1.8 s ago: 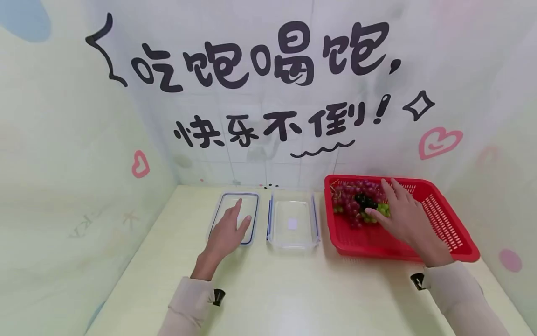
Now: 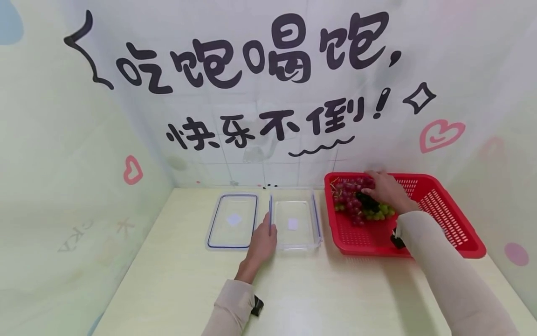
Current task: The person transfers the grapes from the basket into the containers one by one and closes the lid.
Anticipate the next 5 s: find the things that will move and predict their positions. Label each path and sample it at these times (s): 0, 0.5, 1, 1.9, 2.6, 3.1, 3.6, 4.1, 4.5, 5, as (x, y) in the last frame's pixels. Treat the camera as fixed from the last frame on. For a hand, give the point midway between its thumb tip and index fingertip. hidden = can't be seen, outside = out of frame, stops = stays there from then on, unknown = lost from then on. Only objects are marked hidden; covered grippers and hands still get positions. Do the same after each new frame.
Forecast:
red grape bunch: (361, 184) (360, 184) (360, 184) (363, 176) (360, 169) (355, 167) (348, 166) (336, 167) (329, 170) (318, 177)
right hand: (355, 184) (354, 185) (354, 184) (358, 175) (354, 166) (349, 163) (342, 161) (332, 161) (324, 161) (310, 168)

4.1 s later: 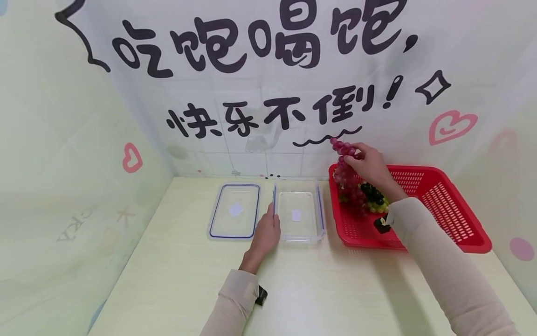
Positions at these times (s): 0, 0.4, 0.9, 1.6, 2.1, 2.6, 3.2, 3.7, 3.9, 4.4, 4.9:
red grape bunch: (343, 160) (335, 163) (323, 169) (306, 179) (297, 187) (293, 197) (289, 203) (288, 208) (288, 209) (291, 206) (291, 206)
right hand: (339, 153) (330, 153) (315, 160) (298, 170) (289, 178) (286, 190) (282, 198) (281, 199) (281, 199) (284, 189) (286, 187)

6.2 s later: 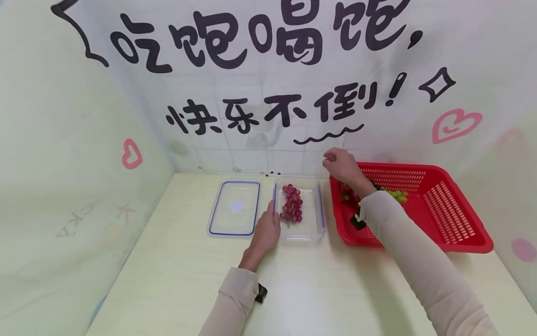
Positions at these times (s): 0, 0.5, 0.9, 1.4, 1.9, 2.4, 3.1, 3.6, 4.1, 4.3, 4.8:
black grape bunch: (373, 192) (373, 192) (373, 192) (373, 192) (371, 191) (372, 189) (361, 170) (331, 171) (307, 184) (304, 188) (302, 191)
right hand: (317, 159) (332, 161) (344, 165) (354, 177) (355, 190) (359, 188) (347, 168) (320, 168) (296, 180) (294, 185) (294, 188)

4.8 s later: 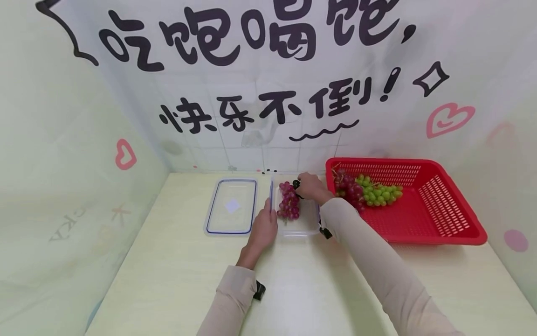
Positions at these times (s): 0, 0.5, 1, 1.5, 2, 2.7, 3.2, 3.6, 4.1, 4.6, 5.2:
red grape bunch: (350, 189) (350, 189) (350, 189) (350, 189) (350, 189) (348, 180) (346, 182) (346, 182) (348, 177) (339, 164) (313, 171)
right hand: (290, 186) (293, 182) (296, 177) (312, 166) (330, 164) (334, 182) (333, 185) (335, 184) (338, 174) (328, 157) (300, 159)

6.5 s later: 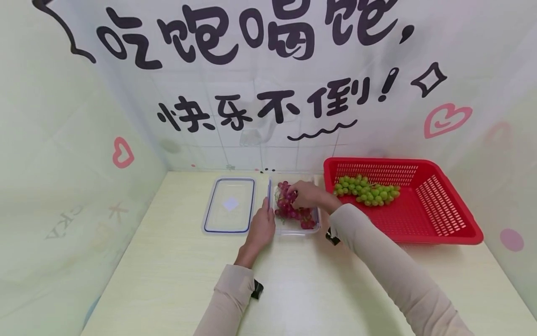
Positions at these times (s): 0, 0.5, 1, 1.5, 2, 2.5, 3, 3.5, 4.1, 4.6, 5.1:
right hand: (282, 201) (280, 210) (279, 213) (279, 214) (284, 200) (323, 168) (341, 178) (341, 186) (337, 192) (339, 188) (340, 179)

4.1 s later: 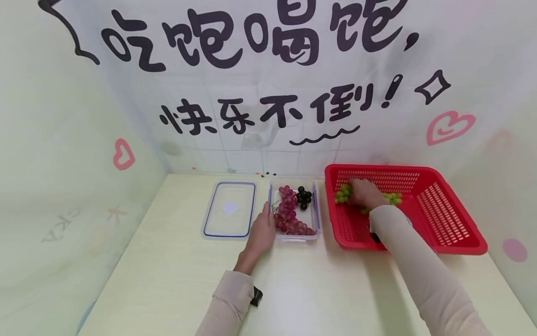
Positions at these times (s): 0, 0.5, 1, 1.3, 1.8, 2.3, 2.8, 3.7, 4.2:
green grape bunch: (347, 194) (350, 191) (352, 184) (353, 181) (355, 175) (351, 165) (342, 158) (311, 163) (301, 178)
right hand: (339, 197) (340, 193) (342, 184) (342, 181) (345, 171) (344, 159) (335, 150) (304, 155) (293, 169)

